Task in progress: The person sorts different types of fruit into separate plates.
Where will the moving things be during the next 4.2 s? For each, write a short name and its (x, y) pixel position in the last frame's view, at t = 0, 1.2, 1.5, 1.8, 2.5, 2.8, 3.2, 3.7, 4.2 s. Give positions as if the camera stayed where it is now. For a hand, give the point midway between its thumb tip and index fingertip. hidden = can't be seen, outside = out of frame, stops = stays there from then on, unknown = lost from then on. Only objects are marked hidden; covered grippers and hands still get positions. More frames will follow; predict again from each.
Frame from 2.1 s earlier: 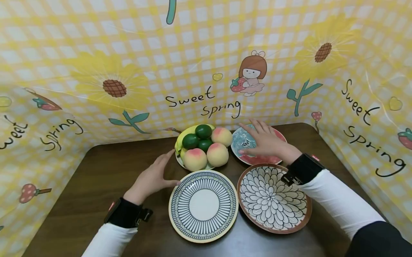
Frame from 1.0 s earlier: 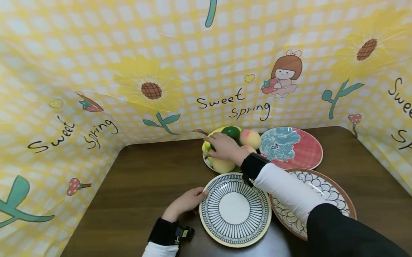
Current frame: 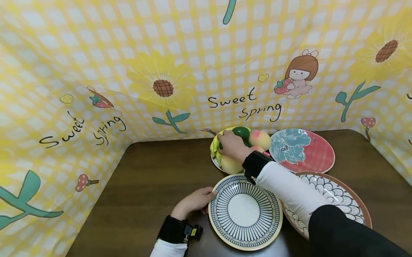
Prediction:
green lime: (221, 145) (219, 140) (220, 144) (222, 153) (232, 177) (233, 182) (238, 188) (237, 192) (239, 193)
right hand: (212, 144) (208, 138) (209, 143) (211, 152) (221, 177) (222, 183) (227, 190) (227, 195) (227, 195)

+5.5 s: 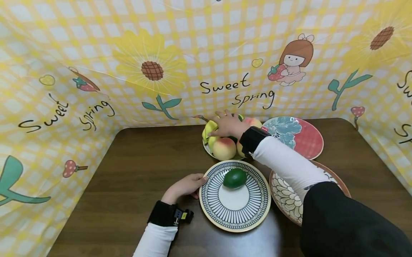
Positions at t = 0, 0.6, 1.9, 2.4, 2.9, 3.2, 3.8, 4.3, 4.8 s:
green lime: (238, 118) (227, 120) (228, 119) (233, 116) (236, 131) (239, 147) (246, 195) (246, 198) (255, 200)
right hand: (203, 125) (216, 122) (220, 120) (224, 119) (225, 133) (227, 150) (236, 198) (236, 201) unknown

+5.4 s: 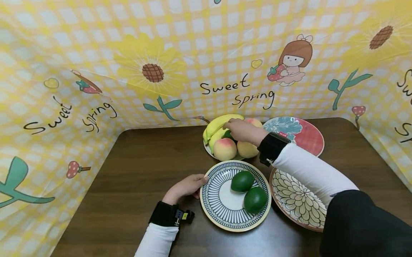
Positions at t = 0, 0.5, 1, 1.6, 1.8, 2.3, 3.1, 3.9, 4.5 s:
green lime: (229, 135) (229, 135) (229, 135) (228, 133) (228, 131) (230, 125) (229, 161) (219, 192) (219, 198)
right hand: (220, 131) (223, 136) (224, 136) (223, 134) (221, 131) (222, 127) (219, 163) (210, 192) (211, 198)

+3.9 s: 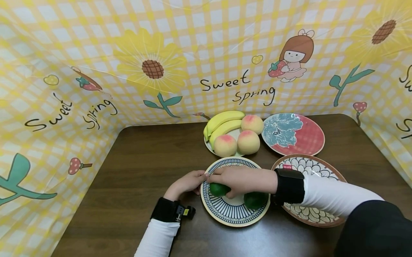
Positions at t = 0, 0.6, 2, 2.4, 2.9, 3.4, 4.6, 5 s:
green lime: (220, 188) (219, 194) (222, 200) (230, 205) stops
left hand: (204, 177) (204, 177) (204, 177) (204, 177) (204, 178) (203, 177) (204, 177) (204, 156)
right hand: (210, 188) (211, 194) (213, 200) (217, 201) (250, 183) (310, 168) (330, 181) (327, 175)

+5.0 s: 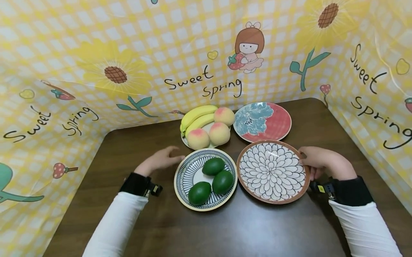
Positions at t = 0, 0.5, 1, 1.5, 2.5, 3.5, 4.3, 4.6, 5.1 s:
yellow-pink peach: (198, 139) (198, 139) (199, 140) (199, 140) (228, 119) (291, 157) (289, 158) (283, 157) (283, 157)
left hand: (177, 151) (194, 129) (198, 135) (196, 135) (226, 117) (287, 158) (292, 153) (272, 136) (211, 115)

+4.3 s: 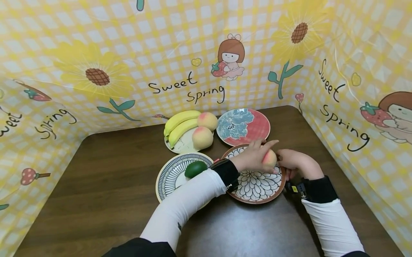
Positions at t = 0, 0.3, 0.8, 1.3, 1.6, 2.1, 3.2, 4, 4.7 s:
yellow-pink peach: (203, 138) (203, 138) (203, 138) (204, 138) (204, 139) (199, 137) (258, 179) (260, 186) (257, 183)
left hand: (270, 155) (252, 139) (195, 119) (201, 133) (201, 136) (197, 135) (252, 177) (257, 184) (250, 153)

